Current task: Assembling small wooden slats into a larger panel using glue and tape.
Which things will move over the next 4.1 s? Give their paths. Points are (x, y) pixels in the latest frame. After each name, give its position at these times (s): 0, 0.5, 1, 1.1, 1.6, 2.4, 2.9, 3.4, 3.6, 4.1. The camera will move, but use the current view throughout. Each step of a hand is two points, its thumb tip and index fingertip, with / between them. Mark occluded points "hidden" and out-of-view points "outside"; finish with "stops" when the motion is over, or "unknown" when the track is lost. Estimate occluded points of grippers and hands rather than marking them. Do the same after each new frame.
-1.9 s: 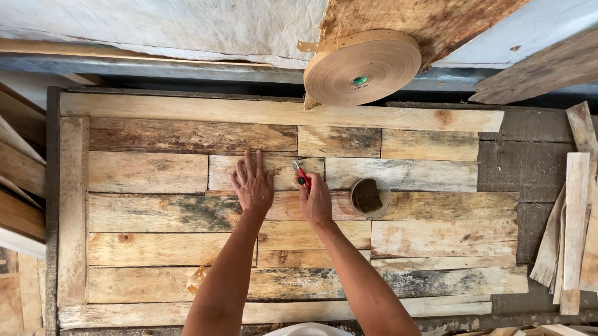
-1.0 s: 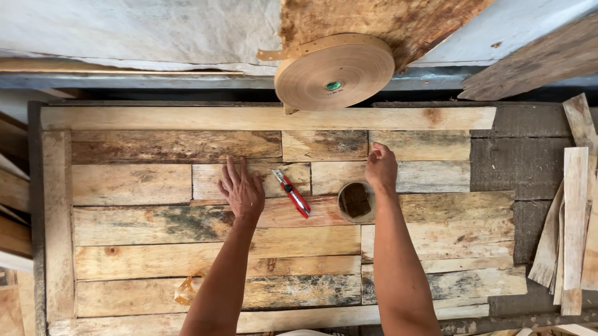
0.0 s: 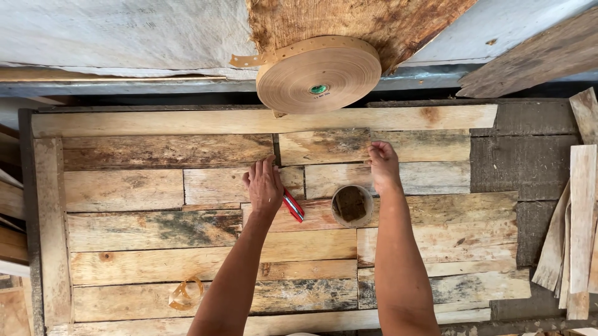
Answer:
short dark-stained wooden slat: (324, 147) (323, 181) (282, 159) (283, 159) (311, 151) (315, 150) stops
left hand: (275, 167)/(272, 156) (277, 154)/(280, 155) (263, 163)/(264, 172) (266, 163)/(267, 171) (261, 169)/(259, 158) (268, 175)/(271, 158) (271, 172)/(273, 157) (271, 173)/(272, 155) (272, 173)/(273, 151) (282, 172)/(278, 153)
right hand: (369, 147)/(370, 145) (353, 135)/(352, 129) (286, 176)/(296, 146) (291, 181)/(295, 144) (317, 170)/(314, 133) (319, 167)/(309, 137) (318, 166)/(309, 139) (316, 164)/(307, 140) (315, 163)/(308, 140) (326, 158)/(329, 137)

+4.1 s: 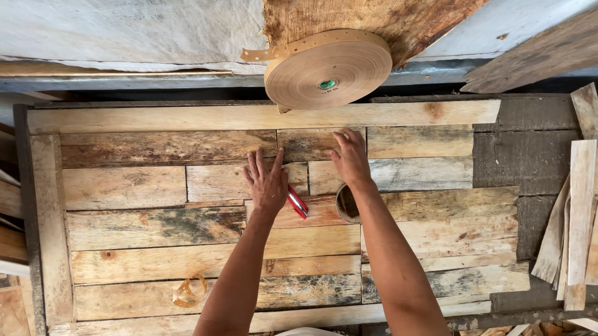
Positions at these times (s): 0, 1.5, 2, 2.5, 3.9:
red utility knife: (296, 201) (296, 201) (285, 197) (273, 202) (244, 266)
left hand: (285, 169)/(281, 149) (263, 178)/(258, 159) (262, 211)/(264, 197) (248, 239)/(245, 234) (206, 277)/(203, 268)
right hand: (329, 154)/(333, 133) (342, 155)/(342, 142) (287, 203)/(296, 194) (279, 205)/(284, 191) (253, 264)/(259, 250)

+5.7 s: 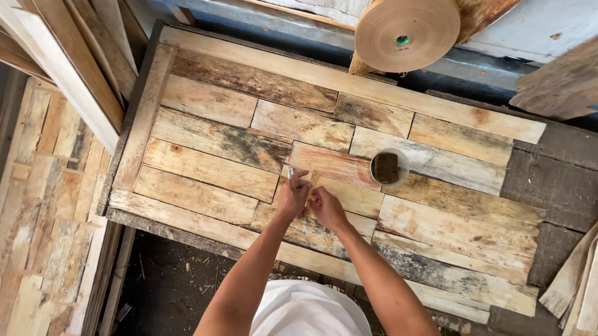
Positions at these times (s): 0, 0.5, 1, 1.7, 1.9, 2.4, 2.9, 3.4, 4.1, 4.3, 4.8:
thin wood sliver: (271, 135) (271, 135) (271, 135) (271, 135) (271, 135) (271, 135) (271, 136) (271, 142) (282, 128) (271, 135) (270, 138)
strip of brown paper tape: (313, 186) (288, 177) stops
left hand: (309, 184)/(307, 174) (269, 164)/(259, 149) (271, 154)/(260, 138) (270, 155)/(261, 138) (270, 155)/(259, 138) (271, 156)/(259, 138) (262, 149)/(253, 134) (256, 143)/(252, 135) (277, 153)/(278, 151) (261, 149)/(260, 150) (263, 152)/(259, 136)
right hand: (311, 200)/(313, 196) (313, 169)/(319, 158) (309, 161)/(315, 147) (290, 154)/(298, 144) (291, 152)/(297, 146) (292, 152)/(297, 147) (292, 152)/(298, 147) (293, 152)/(298, 148) (282, 143)/(283, 140) (289, 142)/(285, 141) (287, 144)/(284, 143)

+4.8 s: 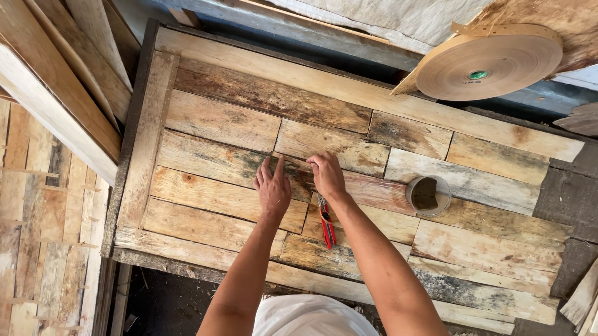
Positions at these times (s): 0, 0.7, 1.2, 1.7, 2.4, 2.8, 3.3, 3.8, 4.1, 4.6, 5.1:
thin wood sliver: (295, 161) (298, 162) (300, 161) (301, 162) (304, 161) (307, 162) (311, 158) (350, 143) stops
left hand: (285, 175)/(280, 156) (285, 175)/(280, 156) (285, 173)/(278, 156) (285, 175)/(275, 156) (285, 175)/(275, 156) (285, 175)/(275, 156) (285, 175)/(275, 157) (296, 168)/(287, 149) (309, 165)/(300, 143) stops
right hand: (313, 164)/(309, 163) (321, 174)/(323, 166) (321, 173)/(323, 167) (323, 171)/(325, 168) (327, 171)/(325, 167) (325, 173)/(322, 168) (320, 170)/(322, 168) (347, 167)/(353, 155) (345, 165)/(354, 152) (342, 167)/(353, 153) (347, 170)/(358, 156)

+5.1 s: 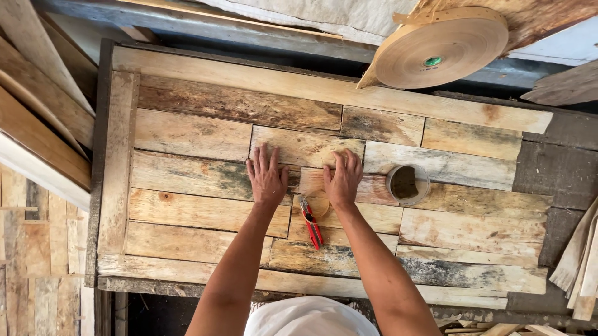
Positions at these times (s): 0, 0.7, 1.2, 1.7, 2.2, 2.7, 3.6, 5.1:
strip of brown paper tape: (316, 205) (316, 205) (316, 205) (316, 205) (316, 205) (316, 205) (323, 204) (413, 201)
left hand: (286, 165)/(275, 146) (296, 153)/(286, 134) (309, 154)/(298, 130) (308, 153)/(298, 129) (306, 153)/(297, 129) (306, 154)/(296, 130) (323, 204)/(317, 198) (414, 212)/(408, 194)
right hand: (325, 168)/(334, 153) (324, 167)/(338, 151) (324, 167)/(338, 151) (315, 160)/(326, 136) (314, 156)/(324, 135) (317, 159)/(325, 136) (326, 202)/(331, 199) (421, 188)/(414, 189)

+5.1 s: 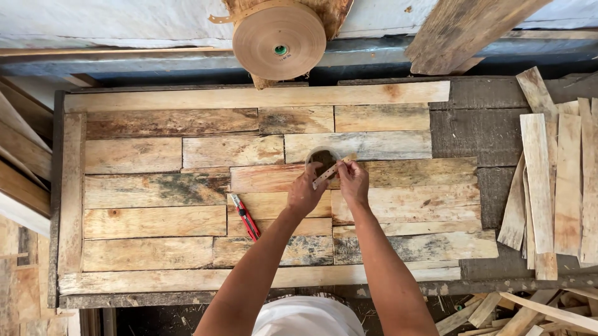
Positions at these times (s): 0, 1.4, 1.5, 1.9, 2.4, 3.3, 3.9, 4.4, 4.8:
strip of brown paper tape: (329, 173) (318, 167) (317, 168) (304, 179) (297, 188) (284, 188) (282, 187) (275, 170) (268, 152)
left hand: (327, 180)/(319, 166) (317, 167)/(321, 178) (316, 167)/(320, 178) (298, 182)/(303, 194) (282, 201)/(288, 212) (272, 206)/(280, 217) (269, 206)/(277, 216) (266, 197)/(273, 206) (266, 181)/(273, 188)
right hand: (339, 162)/(335, 165) (319, 160)/(336, 152) (320, 160)/(336, 153) (319, 160)/(335, 155) (322, 158)/(335, 157) (301, 157)/(299, 152) (302, 160)/(303, 159) (280, 137)/(282, 138) (265, 118)/(267, 118)

